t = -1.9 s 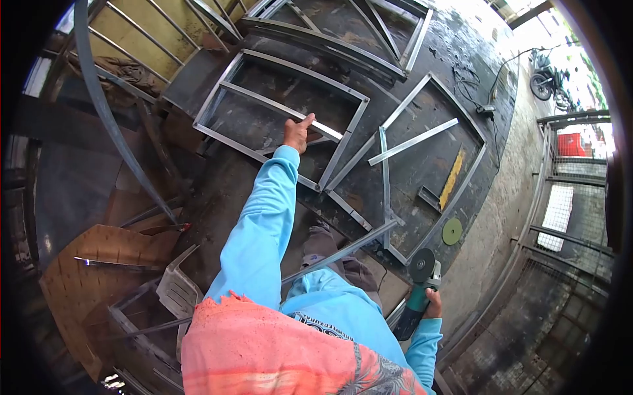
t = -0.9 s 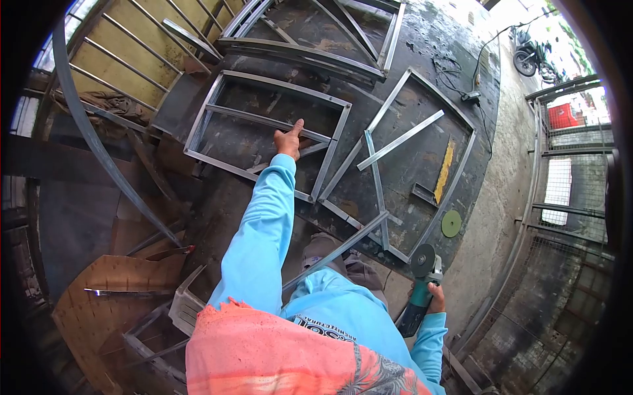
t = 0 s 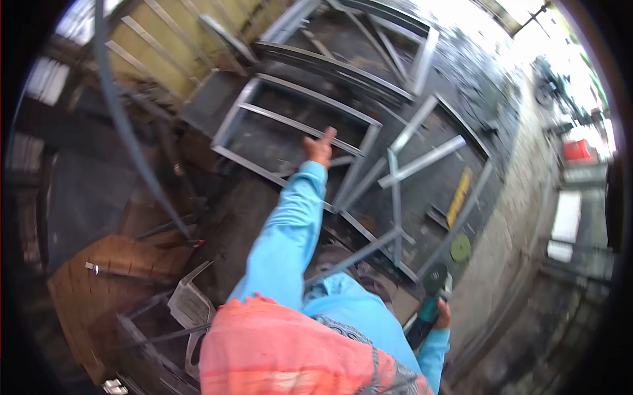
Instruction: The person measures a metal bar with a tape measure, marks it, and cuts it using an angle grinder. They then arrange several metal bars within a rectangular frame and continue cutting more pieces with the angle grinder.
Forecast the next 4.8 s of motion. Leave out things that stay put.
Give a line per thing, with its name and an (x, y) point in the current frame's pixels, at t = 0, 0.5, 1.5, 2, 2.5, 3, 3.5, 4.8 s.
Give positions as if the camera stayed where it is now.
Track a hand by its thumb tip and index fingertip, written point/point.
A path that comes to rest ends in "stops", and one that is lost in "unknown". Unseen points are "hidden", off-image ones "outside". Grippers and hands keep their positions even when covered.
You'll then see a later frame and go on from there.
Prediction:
teal angle grinder: (429, 308) (449, 295) (444, 288) (448, 284) (447, 283) (443, 286) (438, 291) (467, 298)
short square metal tube: (303, 127) (346, 173) (390, 266) (346, 254) (279, 271) (266, 260) hidden hidden
long square metal tube: (309, 281) (309, 281) (309, 281) (309, 281) (309, 281) (309, 281) (309, 281) (359, 268)
left hand: (334, 128)/(314, 134) (359, 200)/(350, 197) (392, 278)/(391, 274) (351, 279)/(351, 276) (294, 283)/(298, 280) (256, 250)/(256, 255) (269, 220)/(273, 220) (370, 274)/(352, 281)
right hand: (441, 299)/(434, 290) (466, 289)/(448, 282) (458, 280)/(436, 287) (437, 295)/(438, 291) (431, 284)/(428, 283) (439, 284)/(433, 284) (434, 290)/(428, 293) (475, 303)/(463, 283)

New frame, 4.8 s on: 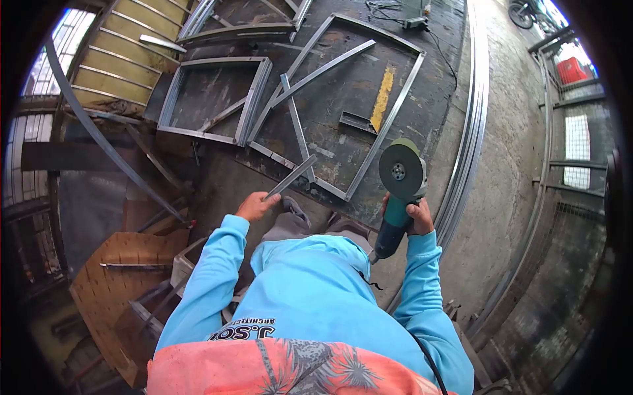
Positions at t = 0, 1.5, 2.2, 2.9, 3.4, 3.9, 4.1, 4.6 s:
teal angle grinder: (398, 205) (363, 173) (360, 172) (361, 173) (370, 178) (363, 177) (362, 174) (360, 167)
long square metal tube: (272, 193) (248, 244) stops
left hand: (278, 194)/(267, 207) (298, 174)/(288, 179) stops
right hand: (408, 209)/(392, 187) (342, 158)/(356, 154) (340, 153)/(351, 149) (339, 154)/(352, 152) (355, 160)/(362, 157) (343, 161)/(353, 156) (342, 159)/(352, 155) (341, 156)/(349, 151)

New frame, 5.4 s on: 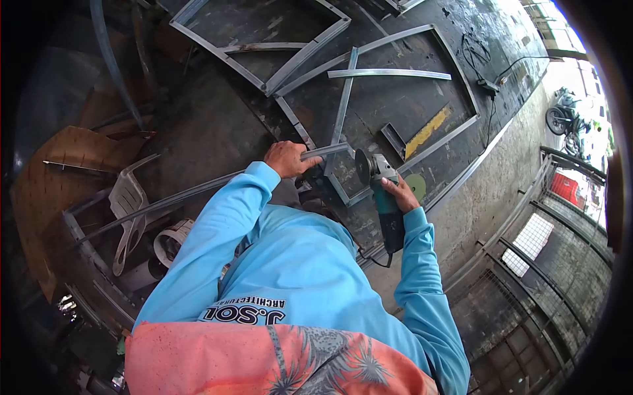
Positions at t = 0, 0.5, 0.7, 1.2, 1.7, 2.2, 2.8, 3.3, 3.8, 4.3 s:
teal angle grinder: (384, 199) (383, 188) (379, 185) (377, 193) (381, 192) (380, 190) (381, 202) (377, 196) (385, 198) (380, 186)
left hand: (316, 160)/(300, 157) (315, 161)/(303, 150) (315, 161)/(303, 150) (317, 160)/(302, 156) (320, 160)/(301, 160) (320, 162)/(305, 157) (314, 165)/(308, 152) (314, 165)/(307, 154) (316, 155)/(309, 147) (314, 153)/(307, 146)
right hand: (382, 179)/(380, 173) (374, 168)/(375, 160) (372, 166)/(374, 157) (373, 173)/(375, 165) (374, 172)/(374, 164) (371, 171)/(373, 163) (378, 182)/(378, 174) (370, 175)/(374, 166) (385, 178)/(381, 170) (378, 166)/(376, 158)

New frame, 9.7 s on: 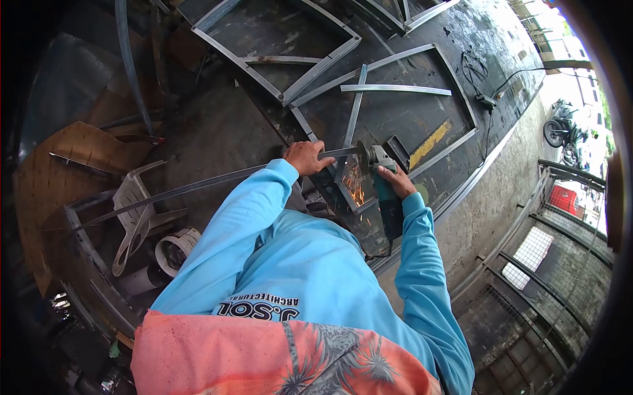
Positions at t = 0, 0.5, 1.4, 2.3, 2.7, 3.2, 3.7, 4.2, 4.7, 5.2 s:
teal angle grinder: (385, 190) (395, 219) (393, 231) (387, 194) (386, 189) (386, 188) (402, 224) (415, 234) (408, 248) (414, 246)
long square metal tube: (213, 181) (250, 200) (273, 240) (247, 168) (231, 168) (233, 172) (286, 177) (408, 160) (408, 160) (400, 185)
short square metal tube: (398, 88) (398, 88) (398, 88) (398, 88) (398, 88) (398, 88) (398, 88) (398, 88) (417, 92) (380, 130)
left hand: (332, 160)/(317, 155) (333, 161)/(324, 155) (296, 168)/(285, 159) (294, 166)/(285, 161) (294, 167)/(286, 161) (292, 167)/(286, 160) (339, 148)/(336, 138) (376, 115)/(381, 100) (382, 103)/(385, 90) (334, 145)/(338, 133)
right hand: (379, 168)/(380, 162) (408, 210)/(391, 204) (409, 223)/(394, 213) (383, 173)/(388, 164) (381, 168)/(384, 162) (380, 171)/(383, 163) (415, 218)/(400, 208) (434, 237)/(422, 220) (428, 252)/(417, 236) (432, 250)/(420, 235)

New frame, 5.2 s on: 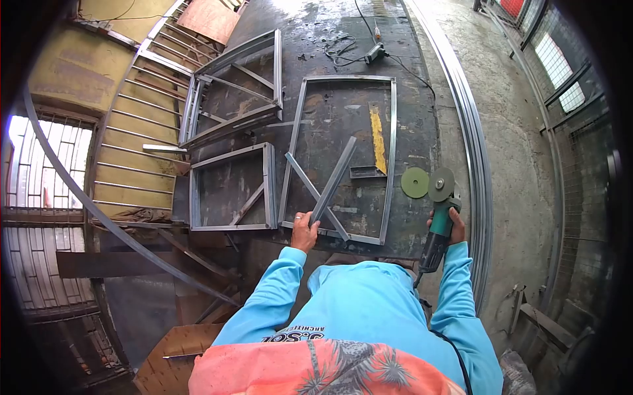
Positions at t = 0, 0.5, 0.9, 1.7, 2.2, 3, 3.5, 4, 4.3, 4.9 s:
teal angle grinder: (440, 220) (443, 229) (446, 233) (441, 236) (440, 235) (440, 234) (438, 234) (426, 228) (382, 245) (336, 282)
long square metal tube: (308, 230) (313, 242) (319, 239) hidden hidden hidden hidden (275, 249) (244, 302) (215, 318)
short square metal tube: (333, 180) (331, 187) (331, 186) (338, 178) (339, 180) (339, 178) (339, 175) (325, 198) (316, 212) (309, 219)
left hand: (317, 222)/(312, 213) (315, 227)/(310, 219) (317, 228)/(310, 218) (330, 205)/(322, 194) (328, 205)/(321, 197) (328, 204)/(321, 196) (328, 202)/(321, 196) (294, 242)/(288, 242) (289, 269)/(283, 265) (297, 264)/(290, 258)
right hand: (454, 207)/(437, 206) (455, 216)/(440, 214) (458, 221)/(442, 218) (459, 229)/(438, 222) (460, 229)/(437, 222) (457, 226)/(437, 221) (455, 222)/(435, 222) (438, 214)/(419, 215) (378, 239)/(372, 232) (327, 278)/(333, 271)

